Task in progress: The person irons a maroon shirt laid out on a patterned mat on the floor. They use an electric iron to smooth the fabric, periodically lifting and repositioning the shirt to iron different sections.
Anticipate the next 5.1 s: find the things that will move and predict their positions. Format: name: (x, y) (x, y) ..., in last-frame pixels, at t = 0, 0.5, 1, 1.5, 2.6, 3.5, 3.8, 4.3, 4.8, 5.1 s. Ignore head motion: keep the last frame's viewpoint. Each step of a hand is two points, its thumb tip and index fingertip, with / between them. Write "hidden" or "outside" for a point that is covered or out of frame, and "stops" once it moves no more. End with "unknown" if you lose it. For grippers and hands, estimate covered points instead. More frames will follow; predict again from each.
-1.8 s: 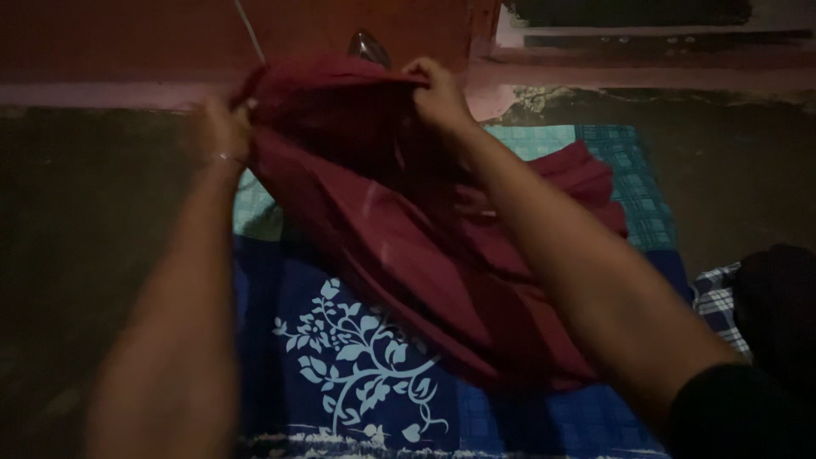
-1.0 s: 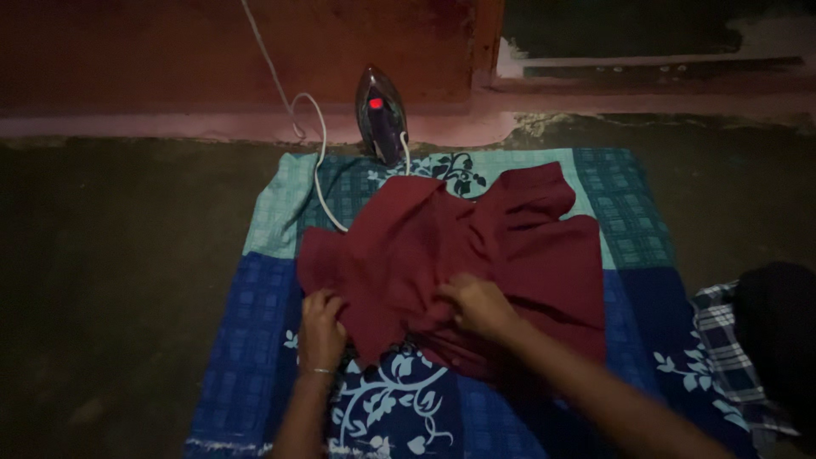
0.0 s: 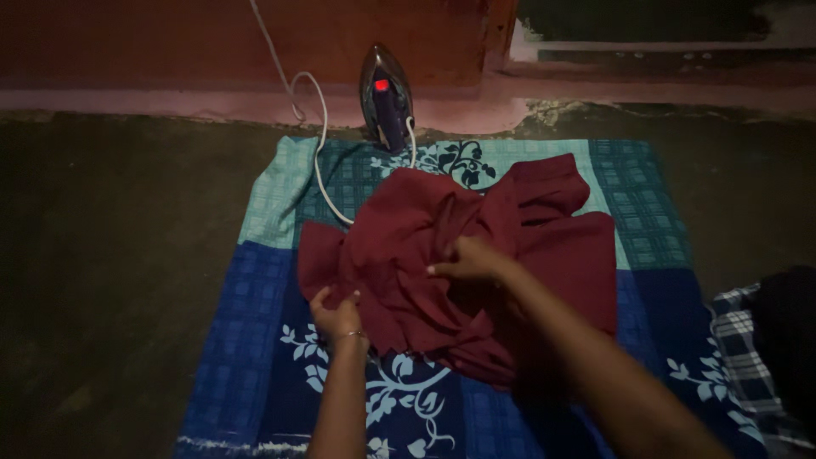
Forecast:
maroon shirt: (456, 268) (461, 272) (437, 263) (415, 287) (408, 301) (405, 285) (412, 287) (421, 297) (419, 307) (413, 307)
left hand: (359, 293)/(333, 287) (358, 278)/(340, 265) (270, 236)/(251, 227) (273, 219)/(263, 204) (324, 240)/(313, 228) (275, 202)/(274, 185) (267, 210)/(264, 195) (319, 297)/(313, 293) (332, 320)/(331, 321) (391, 304)/(386, 293)
right hand: (434, 267)/(453, 264) (435, 195)/(428, 182) (392, 156)/(388, 146) (374, 200)/(377, 192) (377, 235)/(368, 219) (454, 161)/(438, 145) (488, 184)/(474, 163) (543, 239)/(528, 231) (486, 321)/(497, 309) (459, 300)/(460, 293)

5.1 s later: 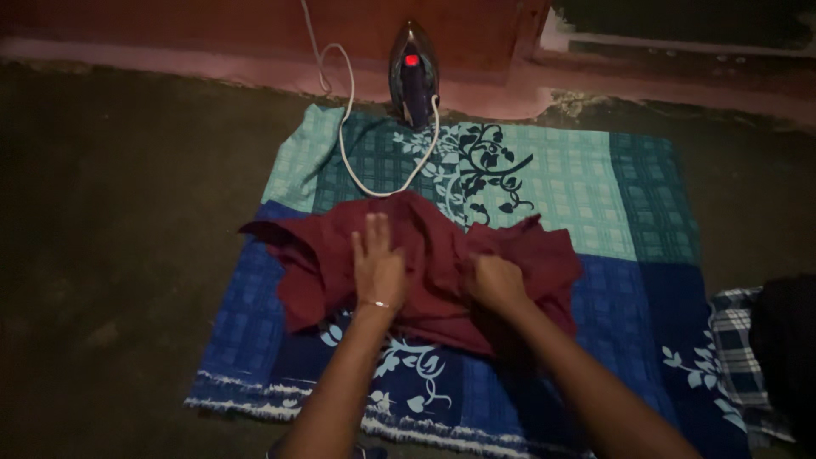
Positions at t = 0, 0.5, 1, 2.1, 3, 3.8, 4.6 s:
maroon shirt: (421, 274) (406, 289) (418, 320) (414, 299) (412, 295) (415, 282) (425, 257)
left hand: (399, 269)/(395, 259) (398, 330)/(391, 327) (368, 229)/(353, 224) (343, 191)/(330, 196) (331, 191)/(316, 199) (419, 211)/(411, 200) (404, 196)/(382, 178)
right hand: (466, 271)/(467, 266) (428, 348)/(414, 329) (490, 239)/(477, 226) (501, 171)/(509, 164) (558, 164)/(574, 141) (584, 163)/(617, 148) (410, 133)/(434, 111)

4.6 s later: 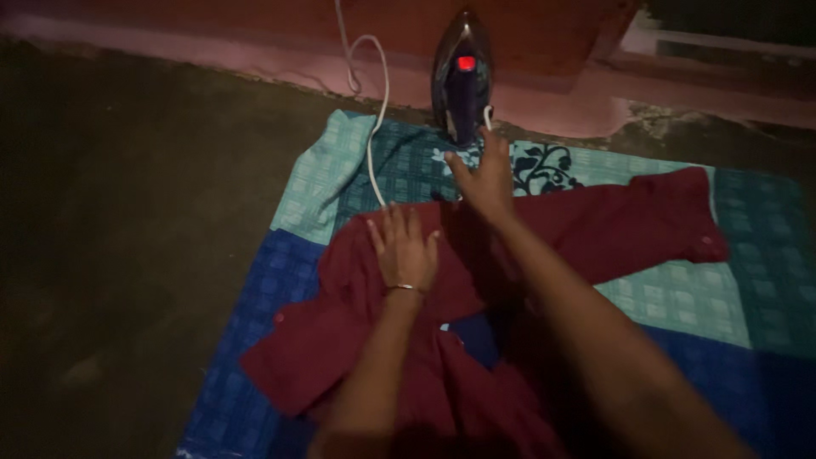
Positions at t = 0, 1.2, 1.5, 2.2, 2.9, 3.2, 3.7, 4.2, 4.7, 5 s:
maroon shirt: (440, 306) (440, 306) (440, 306) (440, 306) (440, 306) (440, 306) (432, 329) stops
purple electric iron with white cord: (463, 79) (462, 74) (461, 73) (465, 82) (466, 175) (476, 249) (488, 273) (496, 269) (500, 266) (506, 266)
left hand: (435, 232)/(410, 207) (448, 131)/(442, 103) (445, 133)/(443, 104) (446, 161)/(442, 127) (418, 177)/(411, 143) (406, 204)/(391, 182) (410, 233)/(409, 219) (441, 264)/(437, 237) (432, 221)/(429, 223) (441, 277)/(424, 256)
right hand: (450, 154)/(483, 128) (453, 104)/(473, 87) (449, 91)/(472, 77) (455, 95)/(470, 80) (449, 142)/(456, 143) (459, 201)/(472, 213) (472, 223)/(479, 233) (481, 222)/(489, 237) (483, 217)/(494, 231) (491, 223)/(500, 231)

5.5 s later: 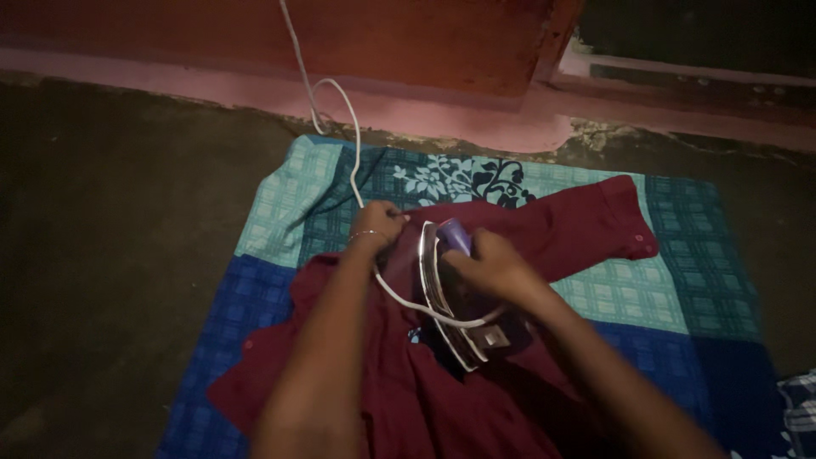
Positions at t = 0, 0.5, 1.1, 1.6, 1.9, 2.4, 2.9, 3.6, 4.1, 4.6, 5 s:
maroon shirt: (408, 344) (406, 345) (386, 348) stops
purple electric iron with white cord: (469, 297) (436, 273) (431, 269) (448, 300) (444, 283) (471, 275) (462, 262) (474, 290) (478, 248) (491, 282) (500, 257)
left hand: (408, 217)/(397, 215) (363, 277)/(361, 276) (369, 271)/(347, 244) (370, 272)/(355, 249) (371, 276)/(355, 252) (380, 274)/(360, 252) (396, 278)/(376, 251) (406, 276)/(383, 251) (405, 272)/(381, 242) (416, 268)/(392, 240) (414, 262)/(394, 240)
right hand: (451, 253)/(463, 254) (413, 233)/(426, 243) (400, 224)/(422, 219) (414, 259)/(438, 252) (414, 241)/(439, 235) (443, 233)/(465, 227) (433, 220)/(447, 211) (449, 245)/(475, 244) (453, 206)/(478, 205) (466, 238)/(493, 240) (476, 214)/(500, 212)

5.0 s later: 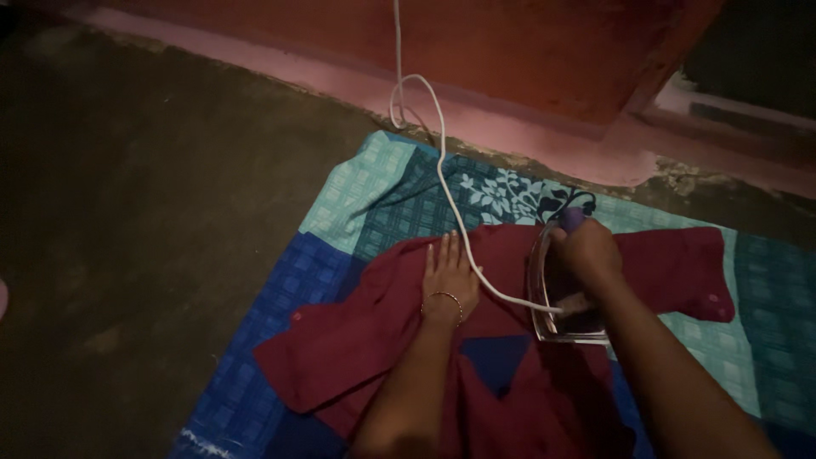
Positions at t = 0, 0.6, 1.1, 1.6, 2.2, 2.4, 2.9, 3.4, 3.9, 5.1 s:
purple electric iron with white cord: (569, 280) (572, 305) (579, 271) (586, 312) (601, 291) (596, 315) (611, 261) (589, 309) (558, 266) (512, 296)
left hand: (477, 268)/(461, 242) (482, 272)/(462, 239) (486, 268)/(463, 235) (494, 271)/(469, 239) (488, 271)/(468, 238) (486, 272)/(465, 240) (483, 271)/(464, 237) (485, 271)/(465, 240) (452, 254)/(442, 225) (441, 256)/(427, 232)
right hand: (552, 232)/(577, 235) (555, 256)/(582, 263) (567, 224)/(592, 230) (572, 258)/(601, 268) (587, 234)/(613, 250) (583, 258)/(608, 270) (600, 212)/(626, 220) (578, 251)/(602, 268) (546, 215)/(572, 227) (489, 245)/(514, 255)

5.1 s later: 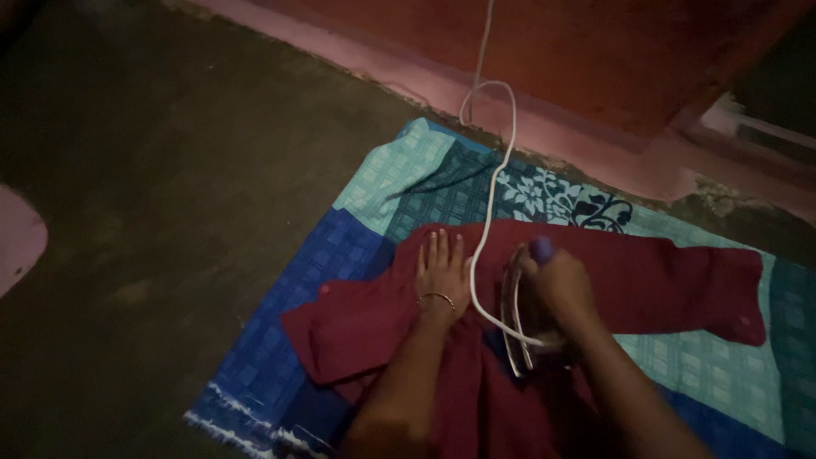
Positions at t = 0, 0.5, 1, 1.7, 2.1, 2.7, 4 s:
purple electric iron with white cord: (538, 310) (581, 284) (597, 320) (629, 316) (642, 299) (639, 328) (613, 282)
left hand: (469, 260)/(456, 234) (478, 263)/(465, 235) (491, 275)/(483, 244) (495, 270)/(483, 241) (495, 270)/(483, 241) (512, 279)/(504, 249) (500, 265)/(483, 234)
right hand: (521, 255)/(544, 268) (569, 235)/(591, 245) (585, 265)/(616, 281) (621, 262)/(648, 285) (638, 245)/(662, 264) (636, 270)/(660, 297) (612, 230)/(632, 252)

